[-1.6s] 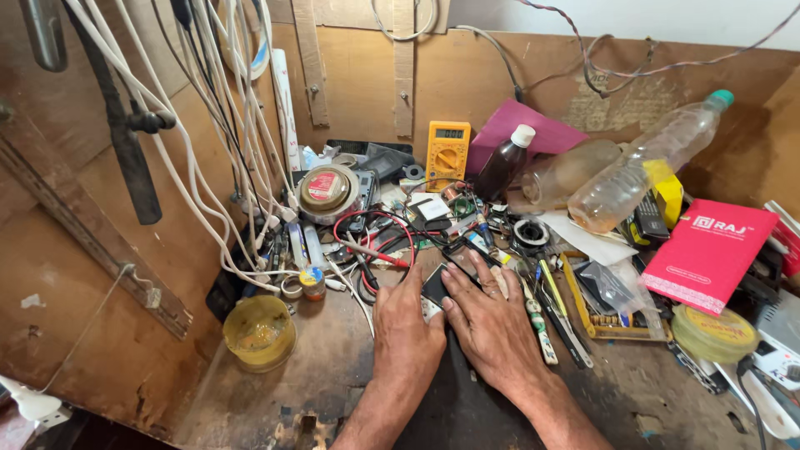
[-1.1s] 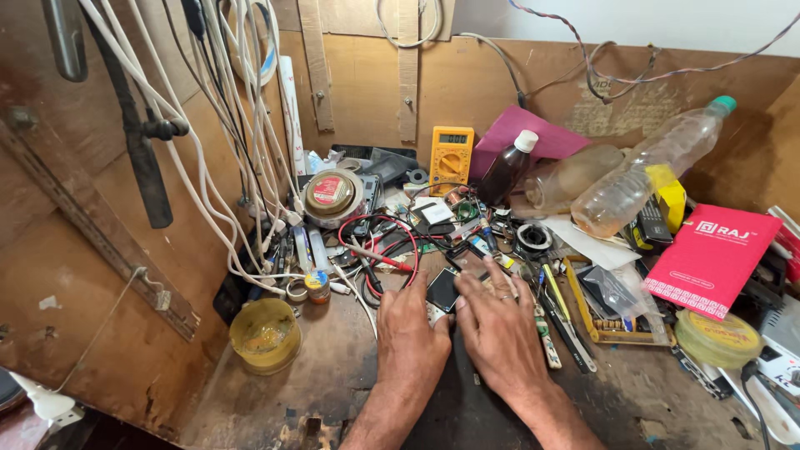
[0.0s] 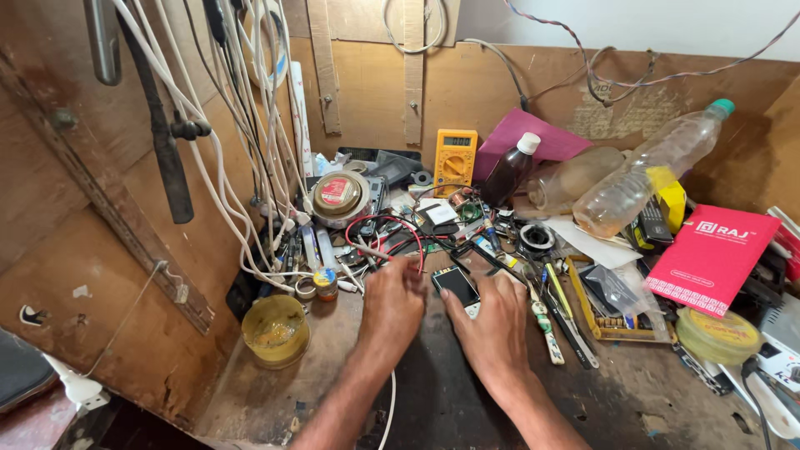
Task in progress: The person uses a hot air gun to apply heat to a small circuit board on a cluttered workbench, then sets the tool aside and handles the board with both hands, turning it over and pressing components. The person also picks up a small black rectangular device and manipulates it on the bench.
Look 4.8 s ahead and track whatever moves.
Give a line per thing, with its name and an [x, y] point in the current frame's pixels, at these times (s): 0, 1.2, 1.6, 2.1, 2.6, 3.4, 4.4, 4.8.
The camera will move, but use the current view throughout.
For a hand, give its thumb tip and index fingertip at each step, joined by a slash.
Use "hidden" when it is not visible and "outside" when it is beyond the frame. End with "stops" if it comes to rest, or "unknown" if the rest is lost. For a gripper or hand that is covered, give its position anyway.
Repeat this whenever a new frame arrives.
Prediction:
left hand: [416, 284]/[420, 261] [429, 282]/[429, 256] [413, 276]/[418, 254] [447, 302]/[463, 269] [438, 308]/[457, 279] [431, 299]/[455, 279] [426, 305]/[455, 273] [412, 298]/[437, 244]
right hand: [446, 297]/[473, 275] [438, 287]/[468, 271] [454, 313]/[477, 288] [470, 321]/[493, 292] [476, 324]/[489, 294] [476, 326]/[490, 294] [477, 327]/[488, 299] [467, 317]/[481, 289]

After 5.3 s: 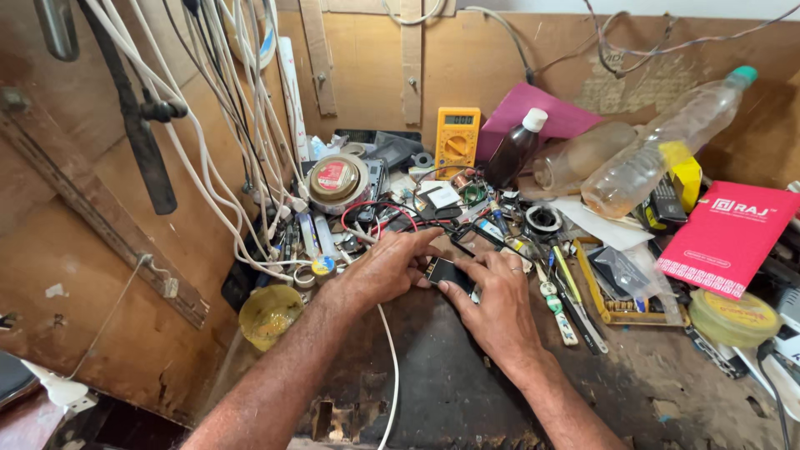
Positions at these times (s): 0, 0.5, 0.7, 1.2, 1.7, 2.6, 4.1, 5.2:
opened mobile phone with black screen and white keypad board: [456, 279] [466, 285] [462, 288] [470, 291] [472, 289] [466, 297] [444, 288] [448, 289]
left hand: [420, 279]/[443, 229] [416, 279]/[437, 233] [413, 277]/[427, 240] [426, 289]/[449, 240] [426, 285]/[453, 237] [416, 291]/[411, 269] [459, 310]/[417, 263] [455, 315]/[417, 258]
right hand: [443, 289]/[458, 263] [454, 307]/[475, 264] [459, 313]/[480, 273] [472, 313]/[491, 264] [474, 310]/[492, 266] [459, 322]/[487, 274] [449, 292]/[469, 234] [448, 288]/[473, 232]

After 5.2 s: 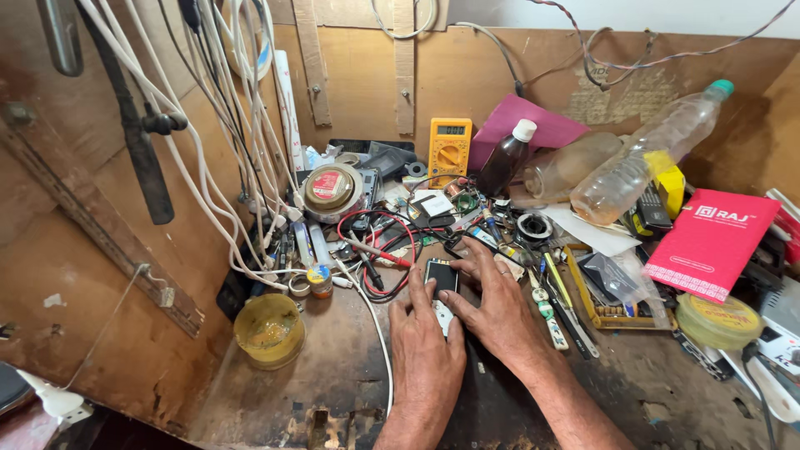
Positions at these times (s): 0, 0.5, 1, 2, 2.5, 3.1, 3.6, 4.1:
opened mobile phone with black screen and white keypad board: [442, 296] [439, 294] [438, 294] [443, 301] [461, 294] [467, 294] [450, 287] [463, 293]
left hand: [450, 323]/[411, 266] [450, 318]/[406, 265] [451, 320]/[410, 268] [455, 320]/[405, 272] [434, 316]/[416, 275] [435, 298]/[422, 279] [455, 304]/[442, 271] [466, 312]/[454, 266]
right hand: [443, 295]/[466, 239] [449, 291]/[472, 243] [449, 291]/[467, 243] [473, 290]/[475, 279] [458, 300]/[476, 281] [454, 311]/[486, 293] [469, 295]/[469, 281] [464, 263]/[464, 267]

